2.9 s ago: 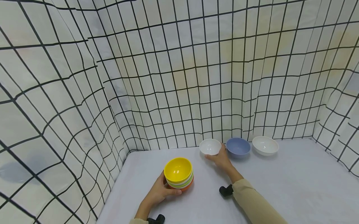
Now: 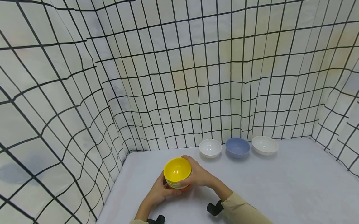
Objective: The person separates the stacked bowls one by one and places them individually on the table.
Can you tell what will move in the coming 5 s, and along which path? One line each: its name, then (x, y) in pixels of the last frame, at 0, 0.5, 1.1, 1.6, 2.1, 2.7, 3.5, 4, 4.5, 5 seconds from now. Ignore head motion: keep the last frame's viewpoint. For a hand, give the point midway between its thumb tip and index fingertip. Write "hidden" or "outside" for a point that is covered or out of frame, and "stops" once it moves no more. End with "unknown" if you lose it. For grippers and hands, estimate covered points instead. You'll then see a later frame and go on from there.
yellow bowl: (177, 170) (177, 170) (177, 169) (184, 162) (203, 163) (236, 167) (264, 166) (270, 167) (277, 166) (280, 166)
right hand: (172, 168) (172, 169) (172, 167) (178, 161) (197, 162) (229, 166) (257, 165) (264, 165) (272, 164) (275, 164)

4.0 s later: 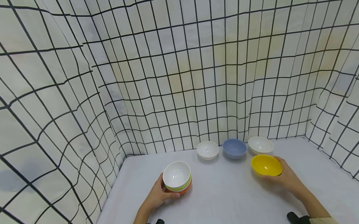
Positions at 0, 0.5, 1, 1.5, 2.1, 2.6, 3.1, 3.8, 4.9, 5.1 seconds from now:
yellow bowl: (266, 166) (273, 166) (276, 165) stops
right hand: (261, 165) (268, 164) (271, 163) (272, 163) (273, 162) (262, 156) (225, 164) (185, 170) (172, 171) (171, 172)

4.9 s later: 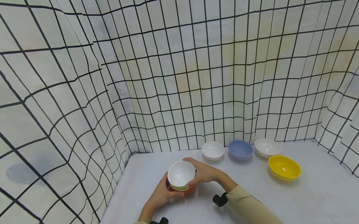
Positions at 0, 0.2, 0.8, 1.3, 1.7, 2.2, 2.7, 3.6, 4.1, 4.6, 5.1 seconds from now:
wide white bowl: (181, 174) (181, 173) (181, 174) (182, 169) (186, 166) (195, 164) (205, 167) (231, 171) (240, 171) (245, 170) (248, 171)
right hand: (177, 170) (176, 171) (176, 171) (178, 166) (181, 164) (190, 162) (199, 165) (225, 169) (234, 170) (240, 169) (242, 170)

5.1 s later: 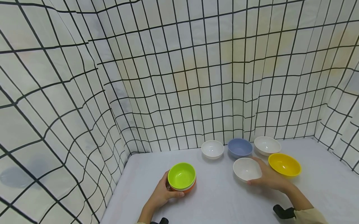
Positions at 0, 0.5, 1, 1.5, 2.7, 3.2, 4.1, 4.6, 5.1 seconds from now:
right hand: (241, 169) (243, 169) (244, 168) (244, 168) (224, 168) (197, 173) (180, 174) stops

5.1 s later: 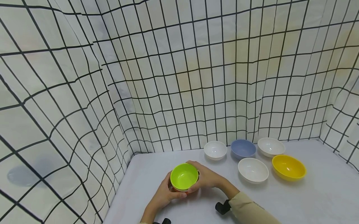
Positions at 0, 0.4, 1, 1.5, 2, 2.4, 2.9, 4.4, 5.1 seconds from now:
lime green bowl: (184, 176) (184, 176) (184, 176) (184, 175) (188, 169) (196, 168) (204, 165) (218, 171) (218, 171)
right hand: (180, 174) (180, 175) (179, 174) (180, 172) (184, 168) (191, 166) (199, 164) (215, 172) (215, 171)

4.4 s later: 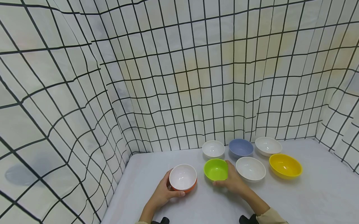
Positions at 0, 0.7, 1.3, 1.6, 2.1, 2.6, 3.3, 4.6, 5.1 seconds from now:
small white bowl: (183, 177) (183, 177) (183, 177) (183, 177) (183, 177) (178, 176) (179, 175) (189, 166) (191, 168)
orange bowl: (190, 190) (190, 190) (190, 190) (190, 190) (188, 190) (185, 191) (185, 192) (177, 179) (173, 164)
left hand: (174, 179) (174, 179) (174, 179) (174, 178) (174, 179) (174, 178) (174, 179) (172, 175) (166, 165)
right hand: (213, 171) (213, 170) (210, 168) (203, 169) (185, 174) (180, 175) (178, 176) (184, 168) (186, 170)

